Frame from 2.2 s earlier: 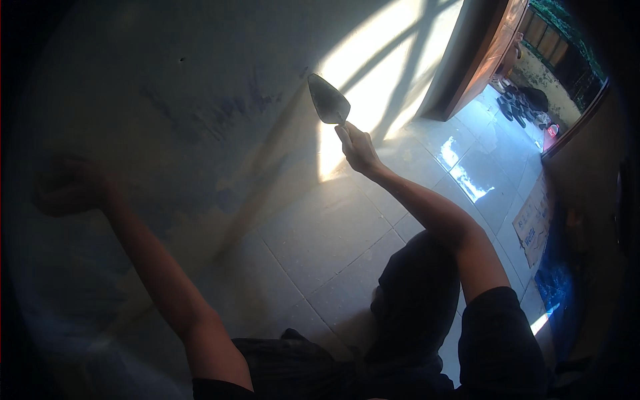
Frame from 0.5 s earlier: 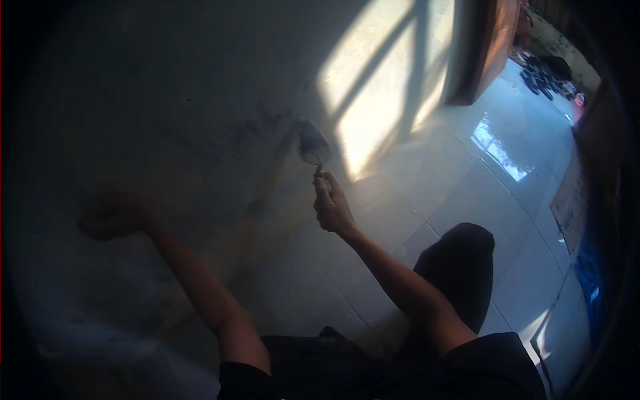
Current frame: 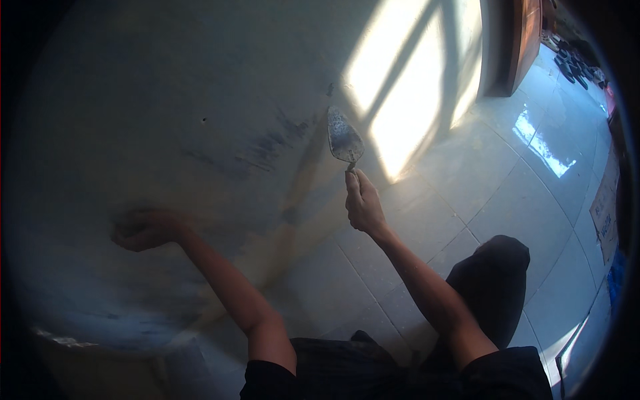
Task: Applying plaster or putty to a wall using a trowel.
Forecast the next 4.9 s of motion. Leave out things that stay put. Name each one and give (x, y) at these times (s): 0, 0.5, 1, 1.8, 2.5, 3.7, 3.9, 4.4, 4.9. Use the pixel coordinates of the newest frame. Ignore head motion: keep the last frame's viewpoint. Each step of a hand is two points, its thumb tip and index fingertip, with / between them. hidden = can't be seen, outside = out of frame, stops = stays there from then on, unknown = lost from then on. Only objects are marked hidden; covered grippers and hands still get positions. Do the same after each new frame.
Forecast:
pointed metal trowel: (346, 141) (339, 150) (342, 144) (335, 138) (338, 146) (344, 117) (345, 144) (343, 131) (335, 129)
right hand: (350, 173)/(348, 188) (345, 177)/(348, 191) (342, 170)/(343, 187) (339, 170)/(340, 189) (344, 172)/(346, 192) (350, 152)/(350, 174) (350, 169)/(349, 186) (350, 160)/(354, 179) (347, 156)/(355, 177)

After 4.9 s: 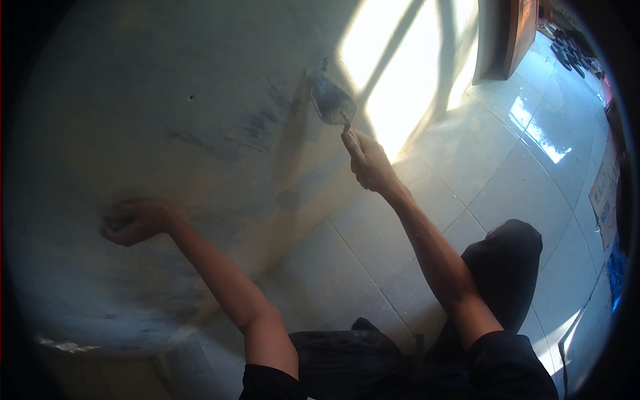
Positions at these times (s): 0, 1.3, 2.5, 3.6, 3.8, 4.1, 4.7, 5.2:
pointed metal trowel: (333, 103) (327, 135) (306, 98) (298, 109) (288, 98) (294, 112) (289, 109) (286, 143)
right hand: (347, 131)/(355, 154) (335, 154)/(344, 167) (322, 127)/(333, 143) (316, 138)/(329, 154) (309, 129)/(325, 144) (310, 141)/(324, 154) (308, 144)/(322, 158) (306, 171)/(321, 180)

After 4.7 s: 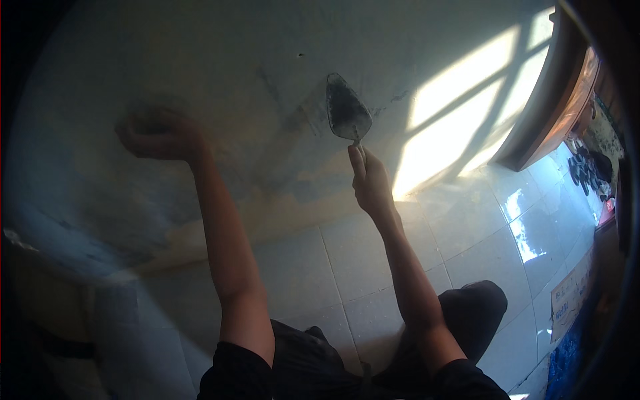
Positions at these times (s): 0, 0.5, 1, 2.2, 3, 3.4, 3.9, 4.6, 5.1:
pointed metal trowel: (349, 114) (329, 141) (328, 151) (327, 162) (321, 172) (306, 143) (319, 155) (319, 169) (318, 151)
right hand: (352, 150)/(354, 167) (336, 172)/(342, 186) (334, 175)/(341, 189) (334, 184)/(337, 194) (328, 193)/(335, 201) (316, 175)/(325, 185) (325, 181)/(331, 187) (326, 190)/(334, 196) (325, 178)/(332, 187)

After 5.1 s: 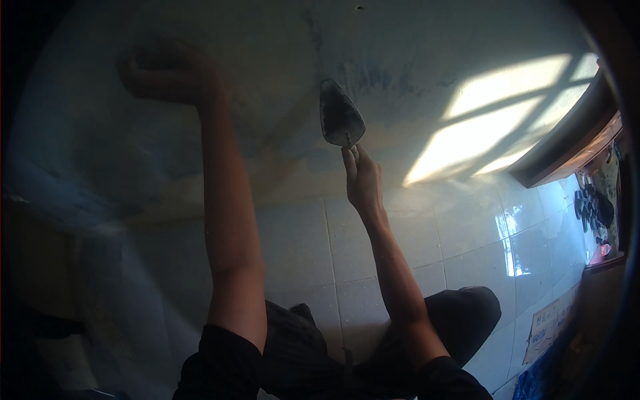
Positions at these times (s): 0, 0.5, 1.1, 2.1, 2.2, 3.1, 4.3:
pointed metal trowel: (341, 119) (337, 118) (334, 124) (339, 136) (338, 136) (337, 131) (329, 120)
right hand: (344, 150)/(349, 161) (340, 145)/(345, 157) (339, 148)/(344, 159) (344, 163)/(348, 174) (342, 163)/(346, 174) (342, 157)/(347, 167) (337, 147)/(344, 158)

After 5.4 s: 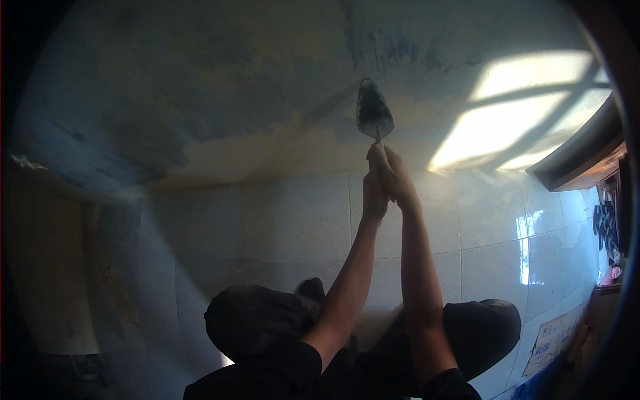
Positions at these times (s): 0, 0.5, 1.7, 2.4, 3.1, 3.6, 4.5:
pointed metal trowel: (374, 115) (345, 128) (348, 127) (360, 115) (360, 110) (357, 101) (354, 99)
left hand: (374, 156)/(392, 164) (359, 170)/(349, 161) (356, 161)/(353, 171) (353, 151)/(363, 168) (366, 148)/(369, 162) (369, 155)/(363, 157) (358, 143)/(371, 162)
right hand: (376, 146)/(372, 157) (347, 156)/(347, 169) (350, 155)/(349, 163) (356, 144)/(353, 150) (360, 141)/(357, 145) (355, 137)/(353, 143) (356, 132)/(355, 141)

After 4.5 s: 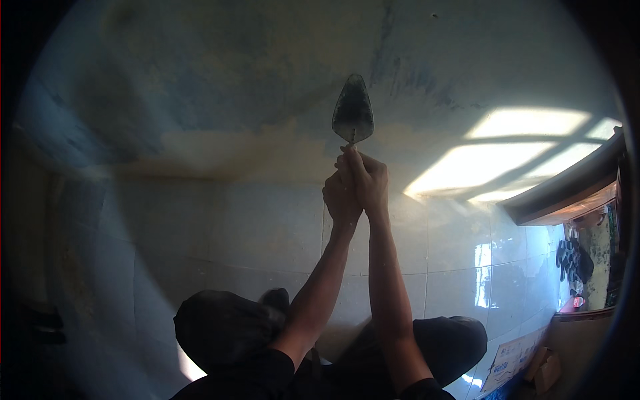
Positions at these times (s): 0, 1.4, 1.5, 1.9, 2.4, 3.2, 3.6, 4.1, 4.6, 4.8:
pointed metal trowel: (353, 115) (349, 166) (349, 162) (346, 164) (346, 164) (341, 165) (342, 169) (340, 166) (341, 165) (337, 160)
left hand: (348, 160)/(354, 180) (354, 198)/(347, 196) (351, 193)/(345, 192) (351, 192)/(345, 194) (351, 200)/(342, 201) (352, 200)/(345, 200) (345, 203)/(339, 205) (343, 202)/(336, 201) (349, 197)/(339, 196) (344, 195)/(334, 194)
right hand: (351, 149)/(345, 157) (349, 186)/(344, 192) (352, 183)/(346, 187) (348, 185)/(343, 190) (347, 186)/(341, 193) (346, 188)/(342, 198) (346, 190)/(340, 199) (343, 188)/(338, 197) stops

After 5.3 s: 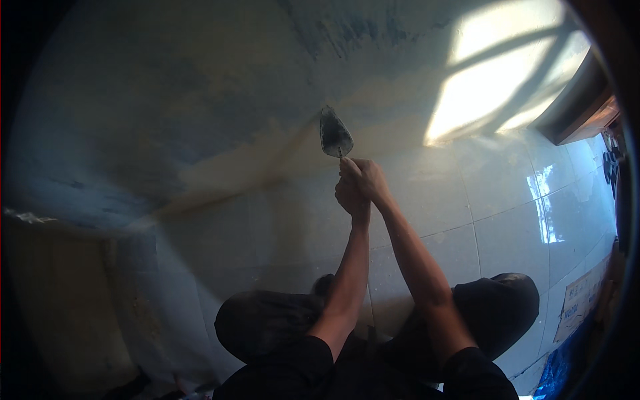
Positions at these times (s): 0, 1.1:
left hand: (359, 167)/(350, 171) (346, 170)/(336, 172)

